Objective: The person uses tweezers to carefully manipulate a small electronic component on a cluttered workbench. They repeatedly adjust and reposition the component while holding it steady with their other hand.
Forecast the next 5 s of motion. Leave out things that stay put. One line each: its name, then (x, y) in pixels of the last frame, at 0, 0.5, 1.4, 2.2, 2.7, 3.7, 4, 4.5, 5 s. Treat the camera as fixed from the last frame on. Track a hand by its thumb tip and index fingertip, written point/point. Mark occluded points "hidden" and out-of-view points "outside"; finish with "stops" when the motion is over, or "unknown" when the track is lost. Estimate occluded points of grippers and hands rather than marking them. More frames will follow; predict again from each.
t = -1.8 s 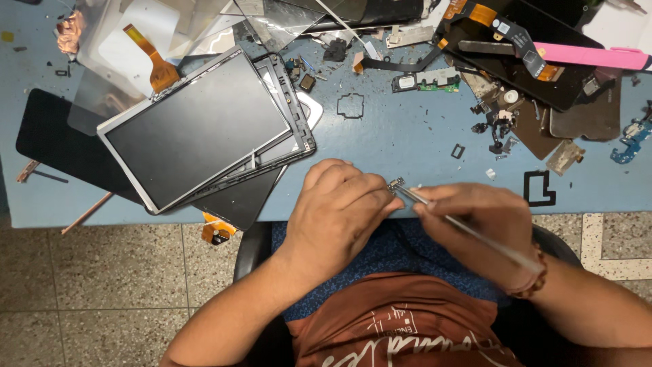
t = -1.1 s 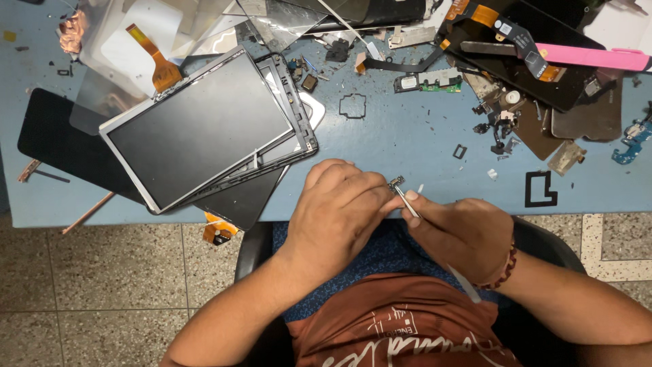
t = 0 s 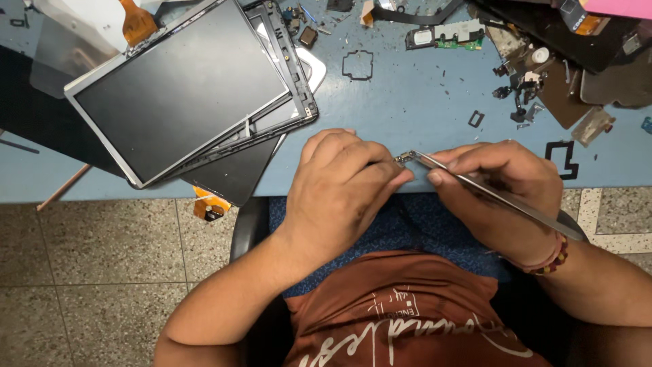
silver metal tweezers: (495, 195) (496, 193) (487, 195) (458, 215) (480, 195) (492, 194) (485, 196) (474, 205) (459, 212)
right hand: (437, 177)/(457, 167) (434, 174)/(455, 169) (428, 174)/(451, 171) (413, 189)/(430, 186) (421, 173)/(441, 173) (431, 175)/(453, 166) (430, 183)/(447, 171) (423, 187)/(444, 181) (415, 191)/(433, 189)

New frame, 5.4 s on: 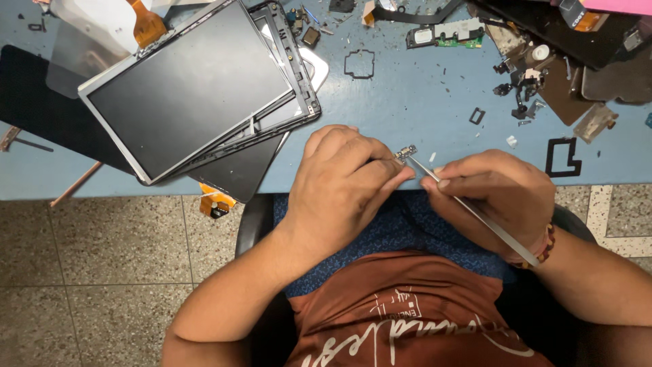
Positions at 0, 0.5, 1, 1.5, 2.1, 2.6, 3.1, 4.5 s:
right hand: (425, 188)/(447, 186) (423, 191)/(444, 185) (421, 191)/(441, 185) (419, 193)/(439, 188) stops

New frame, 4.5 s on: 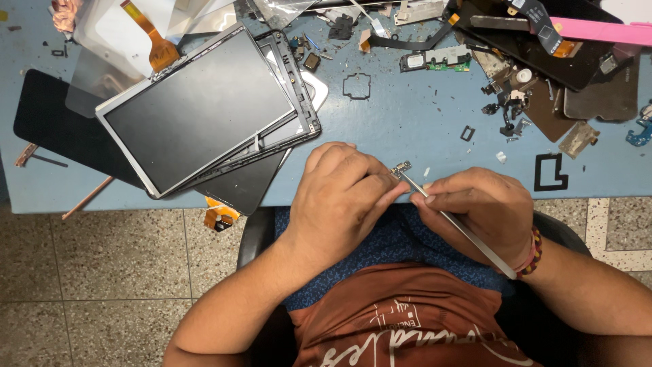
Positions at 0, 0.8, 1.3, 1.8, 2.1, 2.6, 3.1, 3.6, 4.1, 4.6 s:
silver metal tweezers: (458, 224) (454, 225) (463, 223) (466, 217) (467, 212) (464, 211) (458, 212) (459, 213) (455, 213) (480, 209)
left hand: (405, 191)/(387, 188) (405, 193)/(392, 187) (403, 195)/(392, 186) (404, 188)/(396, 174) (404, 186)/(398, 173) (403, 187)/(398, 176) stops
right hand: (414, 207)/(433, 202) (414, 206)/(430, 203) (418, 203)/(440, 200) (422, 197)/(449, 195) (423, 190)/(447, 188) (420, 190)/(445, 188) (415, 192)/(442, 192) (414, 194)/(442, 194) (413, 194)/(439, 195) (434, 191)/(458, 188)

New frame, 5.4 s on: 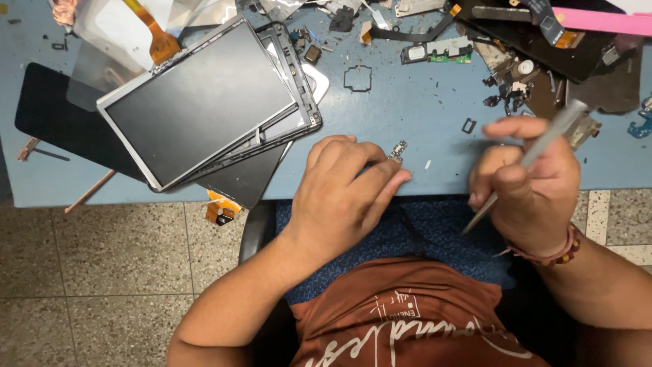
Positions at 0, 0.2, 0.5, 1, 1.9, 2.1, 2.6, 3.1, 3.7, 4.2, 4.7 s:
silver metal tweezers: (527, 162) (524, 159) (529, 167) (512, 159) (503, 152) (513, 112) (498, 131) (498, 132) (501, 132) (496, 130) (476, 128)
left hand: (405, 178)/(396, 166) (384, 178)/(393, 151) (384, 180)/(397, 155) (392, 187)/(403, 159) (397, 184)/(401, 166) (398, 183)/(401, 165) (400, 185)/(403, 166) stops
right hand: (507, 170)/(494, 138) (511, 157)/(492, 124) (539, 144)/(501, 186) (518, 135)/(478, 141) (489, 141)/(476, 122) (500, 133)/(475, 126) (457, 152)/(452, 139) (457, 154)/(458, 139) (461, 153)/(464, 136) (458, 157)/(474, 84) (455, 160)/(522, 55)

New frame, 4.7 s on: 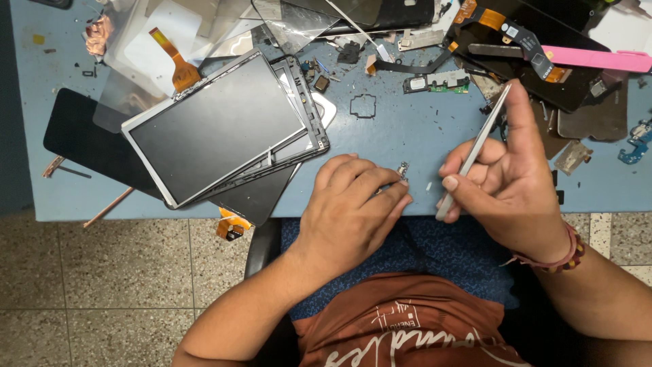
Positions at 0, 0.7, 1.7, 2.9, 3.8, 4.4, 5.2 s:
silver metal tweezers: (475, 151) (459, 184) (473, 156) (516, 165) (494, 178) (491, 179) (487, 181)
right hand: (455, 180)/(517, 84) (466, 181)/(454, 142) (467, 189)/(502, 110) (469, 168)/(477, 161) (445, 175)/(467, 169) (441, 177)/(463, 169) (438, 180)/(459, 172)

